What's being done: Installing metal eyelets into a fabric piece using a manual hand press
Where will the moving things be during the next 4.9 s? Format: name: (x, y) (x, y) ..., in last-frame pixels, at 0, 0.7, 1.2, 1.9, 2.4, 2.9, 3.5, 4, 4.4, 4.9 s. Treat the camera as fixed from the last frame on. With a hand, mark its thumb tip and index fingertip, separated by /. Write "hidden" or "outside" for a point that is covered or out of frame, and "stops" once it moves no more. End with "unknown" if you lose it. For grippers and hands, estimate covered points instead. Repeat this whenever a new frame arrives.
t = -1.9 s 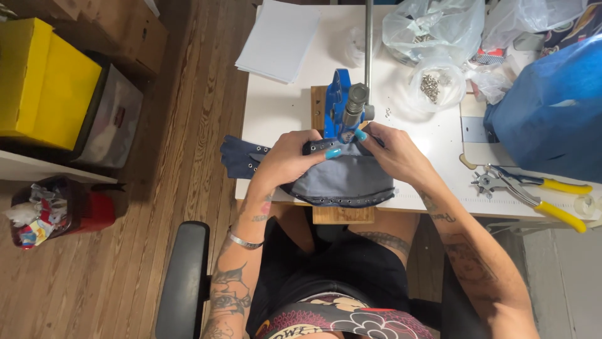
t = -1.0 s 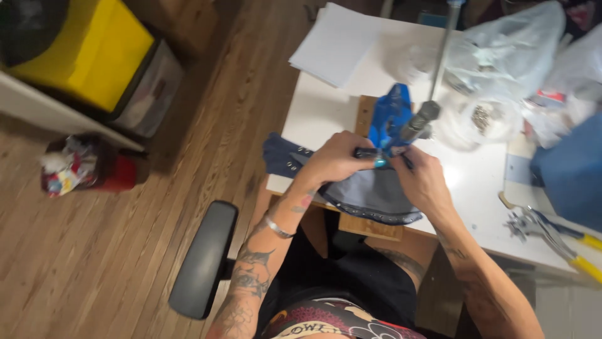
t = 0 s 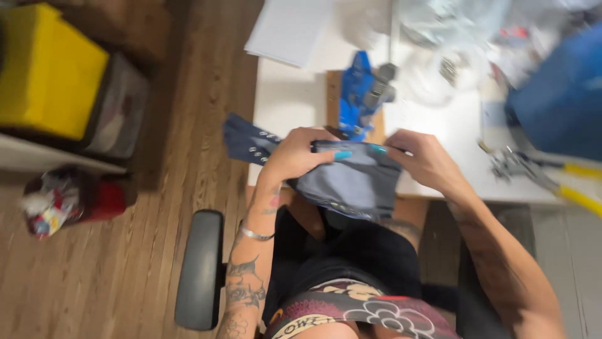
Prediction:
blue denim piece with eyelets: (331, 179) (327, 194) (327, 196) (320, 202) (319, 200) (318, 202) (319, 202) (326, 186) (333, 171) (334, 171)
small metal eyelet: hidden hidden hidden hidden (437, 96) (351, 137) (352, 140) (352, 140) hidden hidden
left hand: (338, 158)/(338, 145) (340, 181)/(343, 177) (340, 184)/(342, 178) (332, 183)/(336, 177) (332, 183)/(336, 177) (333, 183)/(335, 178) (333, 180)/(334, 174) (331, 148)/(333, 155) (337, 133)/(336, 145) (335, 135)/(336, 144)
right hand: (387, 154)/(385, 146) (459, 151)/(459, 156) (462, 100)/(465, 95) (450, 70)/(466, 77) (448, 87)/(452, 82) (362, 139)/(361, 130) (363, 140)/(359, 124) (374, 150)/(373, 156) (384, 131)/(382, 143) (376, 134)/(379, 140)

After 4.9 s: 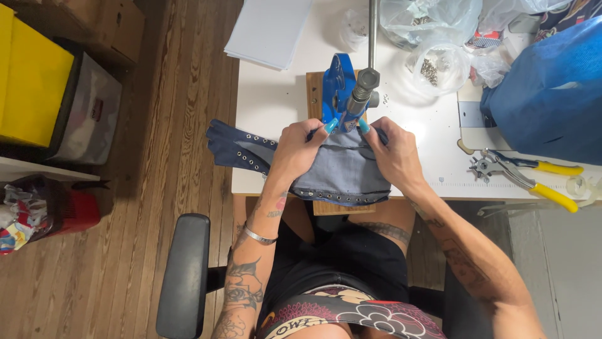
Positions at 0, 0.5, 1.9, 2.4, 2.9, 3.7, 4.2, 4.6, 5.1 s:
blue denim piece with eyelets: (325, 168) (322, 170) (338, 166) (336, 164) (332, 163) (335, 161) (332, 163) (331, 165) (329, 170)
left hand: (325, 131)/(325, 140) (333, 132)/(331, 111) (354, 139)/(346, 128) stops
right hand: (366, 128)/(369, 135) (360, 133)/(363, 136) (432, 113)/(424, 88) (453, 180)/(434, 138) (393, 118)/(395, 81) (449, 73)/(419, 72) (398, 119)/(397, 108) (367, 137)/(375, 127) (351, 131)/(356, 124)

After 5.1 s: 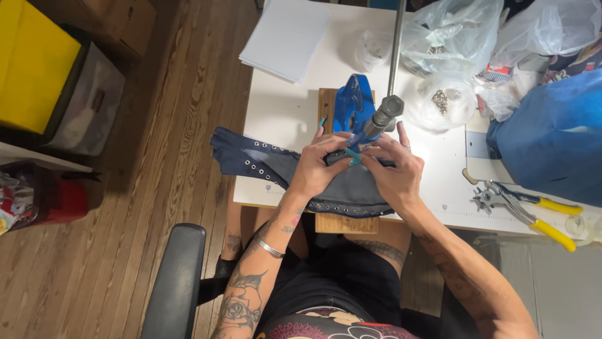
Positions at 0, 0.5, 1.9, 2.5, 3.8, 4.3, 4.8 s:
steel press lever with blue grip: (398, 38) (398, 38) (398, 38) (398, 38) (440, 123) (401, 208) (393, 109)
right hand: (361, 152)/(367, 145) (356, 149)/(364, 148) (352, 155)/(364, 143) (350, 158)/(363, 134) (533, 99)/(524, 137) (479, 302)/(463, 283) unknown

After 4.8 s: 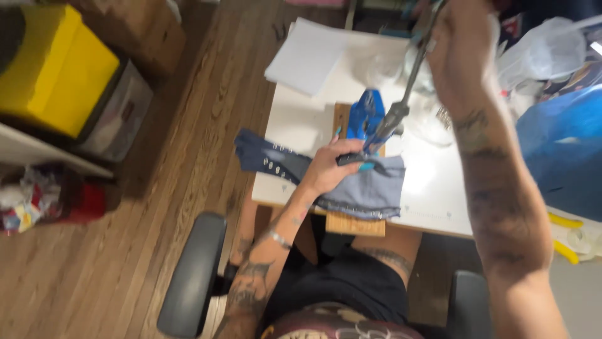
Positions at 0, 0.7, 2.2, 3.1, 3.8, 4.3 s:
blue denim piece with eyelets: (346, 186) (347, 182) (335, 204) stops
steel press lever with blue grip: (408, 109) (406, 54) stops
left hand: (365, 166)/(365, 148) (358, 165)/(350, 139) (351, 183)/(337, 184) (344, 181)/(331, 182) stops

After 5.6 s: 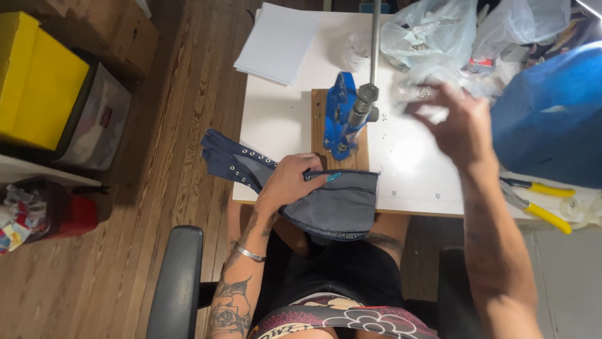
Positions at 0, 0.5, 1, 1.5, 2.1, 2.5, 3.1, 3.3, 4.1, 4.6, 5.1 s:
blue denim piece with eyelets: (317, 202) (315, 203) (312, 208) (315, 203) (320, 205) (328, 193) (326, 176) (325, 178) (324, 178) (333, 177) (330, 176)
small metal eyelet: (404, 110) (336, 146) (342, 149) (342, 149) (342, 149) (342, 149) hidden hidden hidden hidden hidden
left hand: (329, 175)/(313, 181) (329, 177)/(315, 179) (328, 179)/(320, 175) (325, 172)/(329, 167) (340, 173)/(342, 163) (343, 162)/(342, 157) (330, 137)/(331, 151) (328, 137)/(324, 153) (344, 143)/(335, 119) (349, 150)/(344, 140) (347, 151)/(346, 142)
right hand: (404, 109)/(414, 82) (344, 147)/(359, 130) (375, 156)/(385, 140) (366, 172)/(365, 174) (371, 162)/(367, 173) (371, 151)/(367, 161) (365, 135)/(366, 148) (362, 136)/(363, 149) (355, 141)/(363, 154) (386, 149)/(387, 161) (393, 142)/(397, 114)

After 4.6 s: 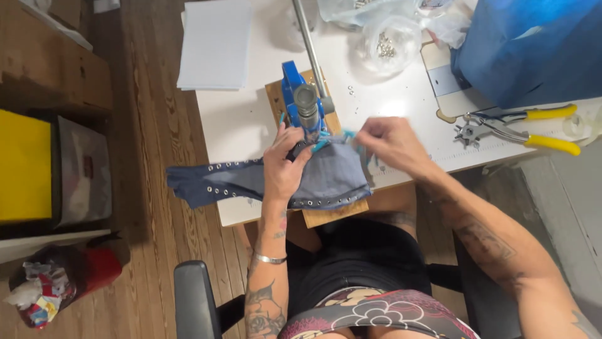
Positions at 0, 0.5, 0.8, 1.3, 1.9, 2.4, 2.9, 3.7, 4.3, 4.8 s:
blue denim piece with eyelets: (309, 179) (304, 180) (303, 183) (302, 178) (299, 179) (306, 176) (311, 178) (316, 181) (306, 186) (295, 186)
left hand: (316, 146)/(308, 137) (314, 149)/(310, 139) (313, 149)/(309, 138) (311, 149)/(308, 137) (311, 146)/(306, 136) (317, 147)/(310, 139) (325, 145)/(318, 136) (329, 146)/(321, 139) (315, 149)/(309, 138) (312, 151)/(305, 139)
right hand: (354, 133)/(360, 144) (362, 120)/(357, 88) (358, 118)/(357, 81) (352, 118)/(352, 84) (354, 131)/(347, 98) (412, 182)/(402, 160) (416, 183)/(411, 175) (420, 179)/(418, 182) (329, 151)/(330, 148) (313, 139)/(325, 144)

